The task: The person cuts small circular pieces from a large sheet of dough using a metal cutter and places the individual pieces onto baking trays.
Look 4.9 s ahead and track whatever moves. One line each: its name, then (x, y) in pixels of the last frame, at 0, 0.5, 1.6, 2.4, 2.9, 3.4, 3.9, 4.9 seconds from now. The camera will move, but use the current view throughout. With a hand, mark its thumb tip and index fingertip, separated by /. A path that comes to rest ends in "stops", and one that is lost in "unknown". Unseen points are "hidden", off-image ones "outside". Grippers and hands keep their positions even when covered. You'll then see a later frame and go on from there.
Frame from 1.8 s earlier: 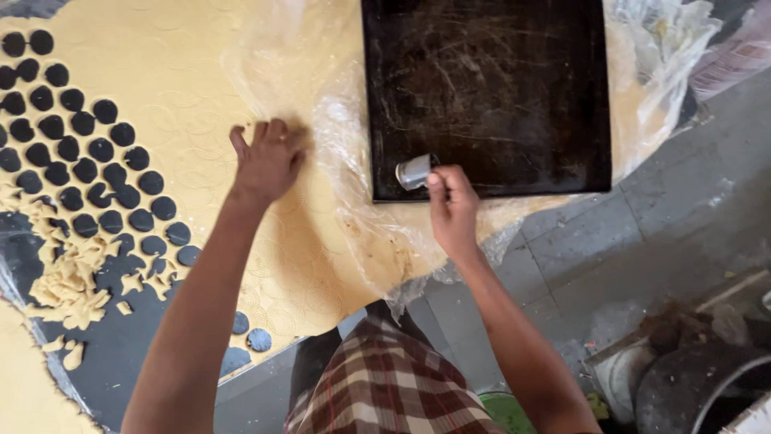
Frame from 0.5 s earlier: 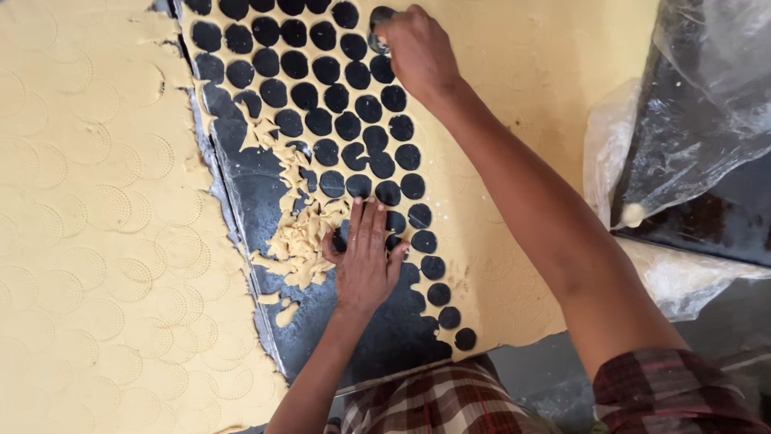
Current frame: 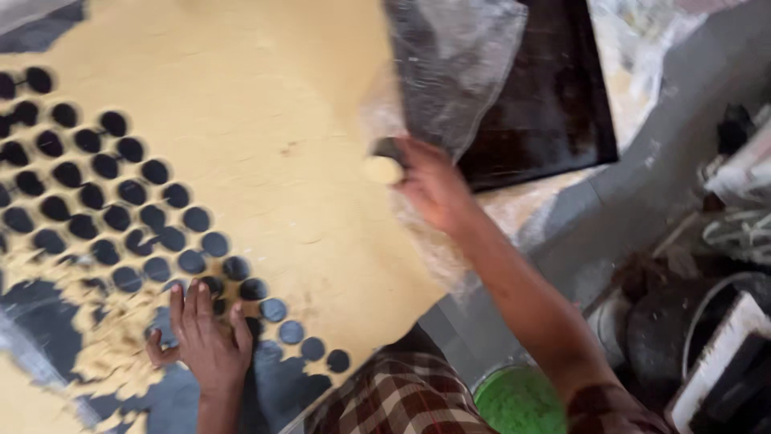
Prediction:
small metal cutter: (388, 157) (498, 149) (147, 90) (558, 140) (139, 98) (313, 126) (458, 150) (460, 237)
round dough piece: (383, 170) (455, 172) stops
round dough piece: hidden hidden hidden hidden hidden hidden (446, 165) (495, 157)
left hand: (241, 297)/(210, 279) (399, 233)/(399, 211) (265, 296)/(218, 278) (210, 307)/(162, 293) (245, 300)/(192, 290) (250, 293)/(202, 278) (262, 288)/(249, 271) (362, 214)/(356, 182)
right hand: (402, 138)/(391, 146) (514, 152)/(504, 162) (141, 73)/(152, 81) (552, 137)/(549, 155) (198, 107)/(189, 100) unknown

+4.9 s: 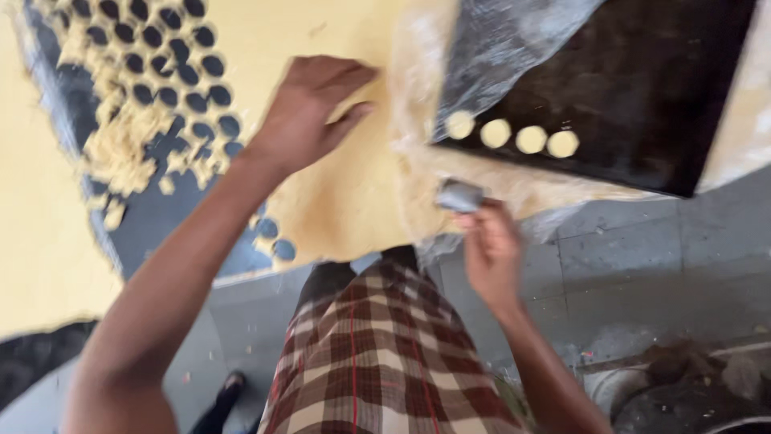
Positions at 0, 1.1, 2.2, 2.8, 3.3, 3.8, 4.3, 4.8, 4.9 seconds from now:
small metal cutter: (459, 197) (298, 222) (532, 185) (612, 272) (486, 206) (284, 210) (321, 192) (606, 157) (632, 164)
round dough piece: hidden hidden (332, 250) (577, 146) stops
round dough piece: hidden hidden hidden hidden hidden hidden (313, 202) (592, 154) (594, 160)
left hand: (363, 122)/(369, 86) (286, 263)/(261, 199) (332, 259)/(324, 239) (567, 158)/(605, 131) (422, 175)/(431, 134) (286, 262)/(250, 196) (291, 259)/(250, 187) (330, 231)/(301, 171) (370, 224)/(362, 174)
right hand: (465, 224)/(463, 221) (305, 226)/(304, 219) (570, 189)/(559, 196) (642, 286)/(624, 284) (498, 226)/(491, 219) (307, 236)/(287, 222) (326, 175)/(327, 183) (632, 153)/(620, 175) (644, 166)/(640, 179)

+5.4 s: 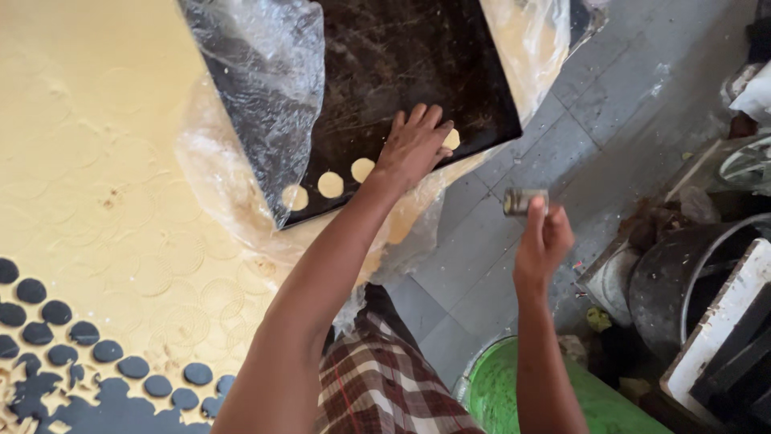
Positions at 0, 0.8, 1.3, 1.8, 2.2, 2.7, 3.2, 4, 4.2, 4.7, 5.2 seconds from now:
small metal cutter: (525, 203) (197, 331) (176, 324) (307, 214) (555, 124) (527, 181) (399, 214) (172, 286) (189, 263) (345, 96) (128, 287)
clear plastic sheet: (259, 121) (259, 121) (259, 121) (259, 121) (259, 121) (259, 121) (217, 129) (223, 136) stops
round dough piece: (451, 140) (459, 106) stops
round dough piece: hidden hidden hidden (296, 225) (512, 124) (495, 98) (467, 100) stops
round dough piece: hidden hidden hidden hidden hidden hidden hidden hidden (210, 263) (310, 131) (310, 131)
left hand: (449, 156)/(449, 121) (161, 362)/(118, 354) (144, 368)/(106, 359) (203, 345)/(169, 323) (456, 170)/(465, 125) (481, 118)/(496, 53) (204, 122)/(202, 102) (59, 321)/(21, 300) (90, 297)/(55, 275) (230, 207)/(210, 177) (114, 322)/(60, 315)
right hand: (539, 203)/(528, 214) (224, 340)/(211, 336) (199, 333)/(178, 332) (323, 195)/(325, 214) (568, 117)/(560, 130) (549, 184)/(533, 193) (420, 214)/(413, 222) (198, 306)/(169, 300) (189, 249)/(197, 247) (350, 97)/(351, 100) (159, 300)/(137, 295)

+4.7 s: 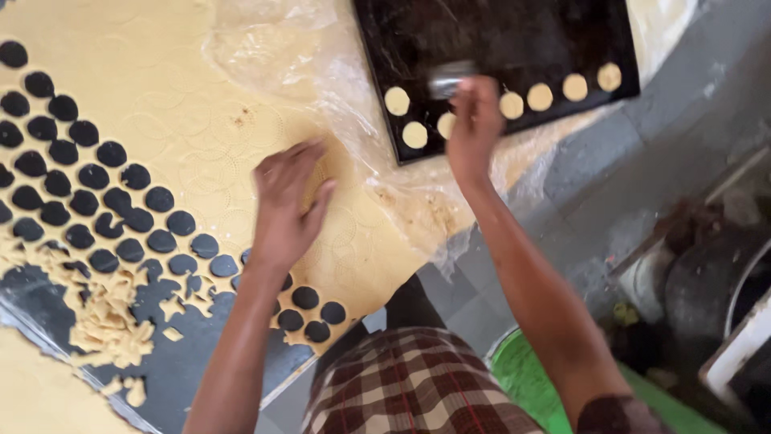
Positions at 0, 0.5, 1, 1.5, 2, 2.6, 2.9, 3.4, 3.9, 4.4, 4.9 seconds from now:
small metal cutter: (449, 81) (207, 255) (237, 205) (464, 89) (169, 235) (413, 117) (494, 89) (148, 214) (330, 126) (432, 91) (125, 187)
round dough piece: hidden hidden (237, 218) (401, 126) stops
round dough piece: hidden hidden hidden hidden hidden (400, 129) (424, 119) stops
round dough piece: hidden hidden hidden hidden hidden hidden hidden hidden (335, 136) (480, 100) (480, 100)
left hand: (325, 182)/(313, 148) (175, 292)/(126, 279) (182, 288)/(135, 272) (197, 280)/(153, 263) (180, 293)/(135, 275) (195, 297)/(157, 279) (204, 290)/(163, 273) (182, 295)/(131, 280) (179, 301)/(136, 285) (187, 293)/(133, 281) (185, 295)/(130, 283)
right hand: (457, 82)/(451, 86) (235, 272)/(216, 264) (239, 181)/(250, 193) (459, 97)/(466, 114) (203, 256)/(172, 248) (424, 106)/(425, 125) (496, 106)/(492, 122) (177, 233)/(151, 228) (352, 100)/(350, 121) (435, 108)/(434, 116) (154, 203)/(128, 202)

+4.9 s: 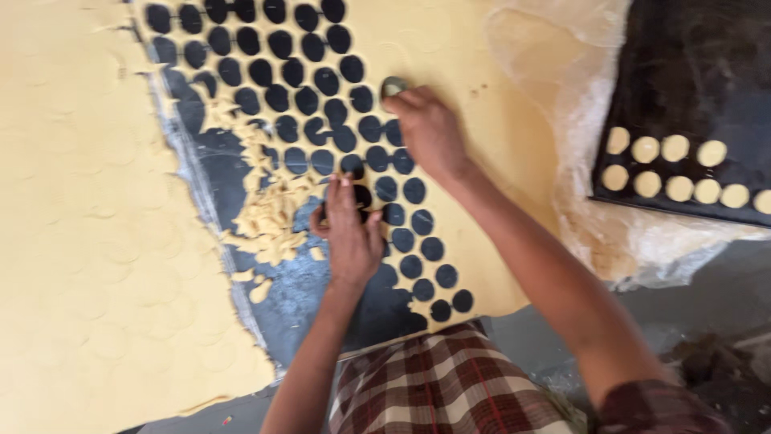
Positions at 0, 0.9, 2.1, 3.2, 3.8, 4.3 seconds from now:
small metal cutter: (393, 90) outside (610, 147) outside (342, 3) (387, 22)
round dough piece: hidden (741, 168) (741, 168) (736, 179) (719, 157) (719, 157)
round dough piece: hidden hidden (572, 153) (747, 167) stops
left hand: (377, 211)/(344, 177) (372, 213)/(340, 183) (404, 230)/(383, 190) (725, 195)/outside (337, 195)/(307, 156) (359, 207)/(332, 168)
right hand: (405, 116)/(387, 106) outside (647, 129)/(630, 149) outside (364, 33)/(347, 14) outside/(399, 11)

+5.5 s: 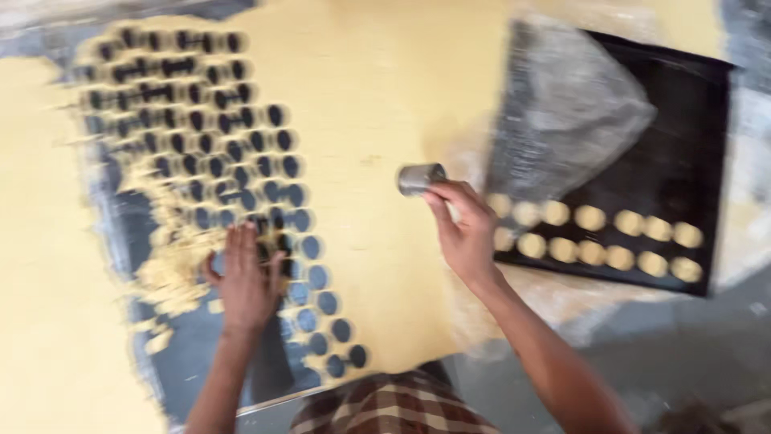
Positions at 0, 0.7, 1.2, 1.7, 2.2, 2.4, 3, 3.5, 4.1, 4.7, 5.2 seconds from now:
small metal cutter: (420, 180) (304, 83) (670, 185) (517, 141) (386, 124) (229, 57) (285, 72) (531, 156) (237, 7) (283, 44) (563, 163)
clear plastic sheet: (536, 145) (536, 145) (531, 120) (441, 132) (413, 121) stops
round dough piece: hidden (297, 94) (643, 186) (499, 145) (471, 147) stops
round dough piece: hidden hidden hidden hidden hidden hidden (285, 86) (503, 150) stops
round dough piece: hidden hidden hidden hidden hidden hidden hidden hidden hidden (278, 59) (532, 157)
left hand: (280, 256)/(249, 226) (282, 272)/(251, 239) (545, 199)/(576, 186) (411, 120)/(398, 86) (371, 181)/(368, 147) (305, 220)/(302, 192) (272, 259)/(232, 217) (336, 237)/(327, 199) (261, 214)/(225, 182) (257, 216)/(220, 184) (247, 214)/(212, 182)
right hand: (430, 197)/(433, 188) (307, 60)/(314, 76) (702, 188)/(679, 202) (536, 147)/(527, 151) (401, 133)/(398, 128) (253, 71)/(237, 58) (288, 49)/(294, 64) (554, 150)/(548, 163) (253, 23)/(245, 14) (295, 17)/(297, 38) (571, 164)/(567, 177)

